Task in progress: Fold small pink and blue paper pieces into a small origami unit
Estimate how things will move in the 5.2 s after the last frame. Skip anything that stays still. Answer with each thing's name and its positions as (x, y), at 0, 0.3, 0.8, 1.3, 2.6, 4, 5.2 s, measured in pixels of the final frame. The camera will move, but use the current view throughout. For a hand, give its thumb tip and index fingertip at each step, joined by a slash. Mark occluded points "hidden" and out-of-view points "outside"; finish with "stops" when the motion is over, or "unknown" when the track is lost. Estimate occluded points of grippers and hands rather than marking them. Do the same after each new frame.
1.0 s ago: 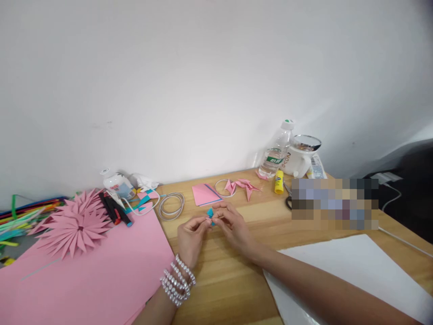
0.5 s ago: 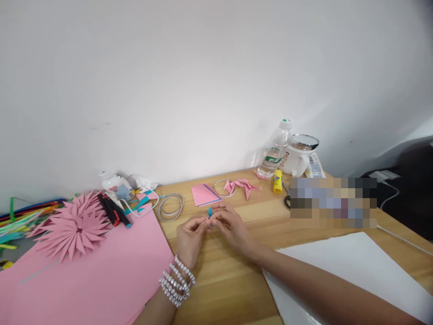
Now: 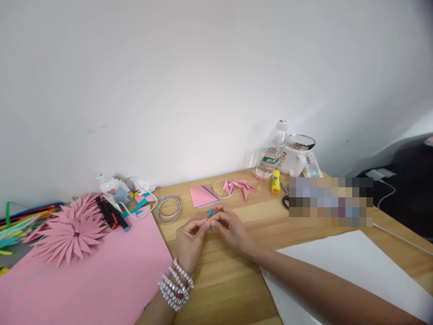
left hand: (212, 223)/(212, 224) (212, 223)/(212, 223) (209, 221)/(210, 224) (210, 222)/(209, 225) (210, 222)/(207, 224) stops
right hand: (211, 221)/(209, 228) (212, 220)/(210, 223) (211, 222)/(210, 217) (210, 228)/(202, 220) (213, 217)/(215, 216) (214, 222)/(212, 225) (211, 222)/(212, 223)

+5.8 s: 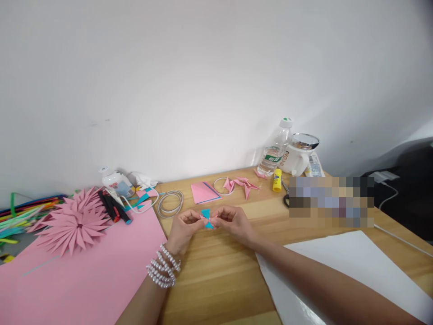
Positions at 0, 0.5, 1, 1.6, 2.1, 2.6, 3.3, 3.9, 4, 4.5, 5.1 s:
left hand: (210, 221)/(204, 221) (210, 224)/(203, 224) (209, 221)/(205, 222) (209, 217)/(204, 219) (210, 219)/(206, 222) (208, 219)/(204, 221) (209, 216)/(206, 220) (209, 217)/(203, 209) (208, 217)/(204, 211) stops

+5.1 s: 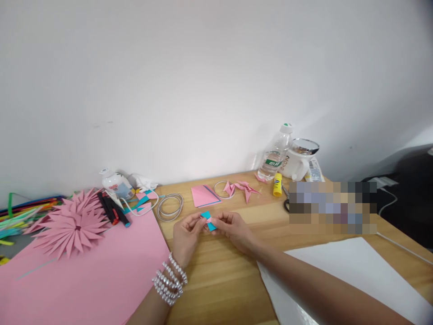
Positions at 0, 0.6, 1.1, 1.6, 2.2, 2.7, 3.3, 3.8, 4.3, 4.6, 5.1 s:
right hand: (214, 221)/(212, 226) (214, 222)/(213, 223) (213, 224)/(212, 222) (212, 225)/(213, 223) (211, 223)/(213, 219) (210, 221)/(212, 223) (213, 215)/(211, 219) stops

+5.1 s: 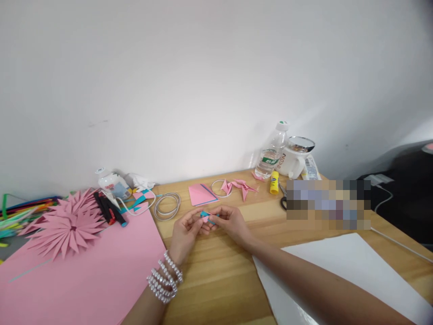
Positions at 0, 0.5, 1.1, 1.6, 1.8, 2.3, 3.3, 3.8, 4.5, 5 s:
left hand: (207, 220)/(205, 210) (207, 220)/(204, 217) (208, 220)/(208, 221) (208, 220)/(207, 224) (207, 220)/(206, 225) (208, 221)/(207, 225) (210, 222)/(209, 226) (213, 225)/(208, 218) (207, 221)/(201, 213) (205, 219)/(202, 213)

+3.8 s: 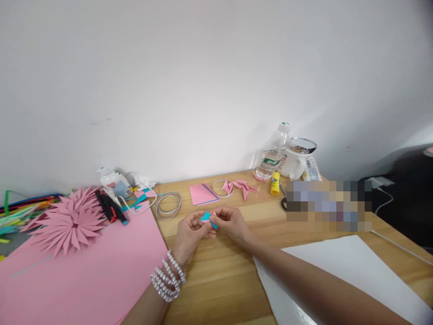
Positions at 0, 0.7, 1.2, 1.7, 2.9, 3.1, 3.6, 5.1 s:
left hand: (214, 224)/(209, 217) (208, 220)/(202, 212) (206, 218)/(203, 212) (208, 219)/(205, 215) (205, 216)/(204, 213) stops

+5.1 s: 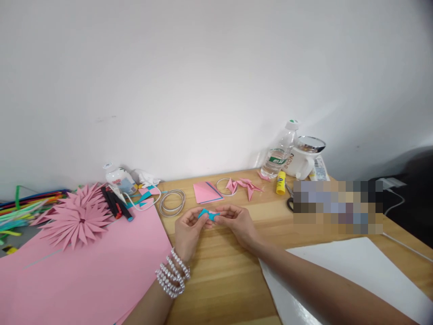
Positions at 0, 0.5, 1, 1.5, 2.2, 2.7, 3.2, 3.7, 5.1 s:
small blue and pink folded paper piece: (208, 214) (207, 214) (208, 215) (209, 214) (209, 215) (210, 217) (210, 215) (212, 220) (212, 223)

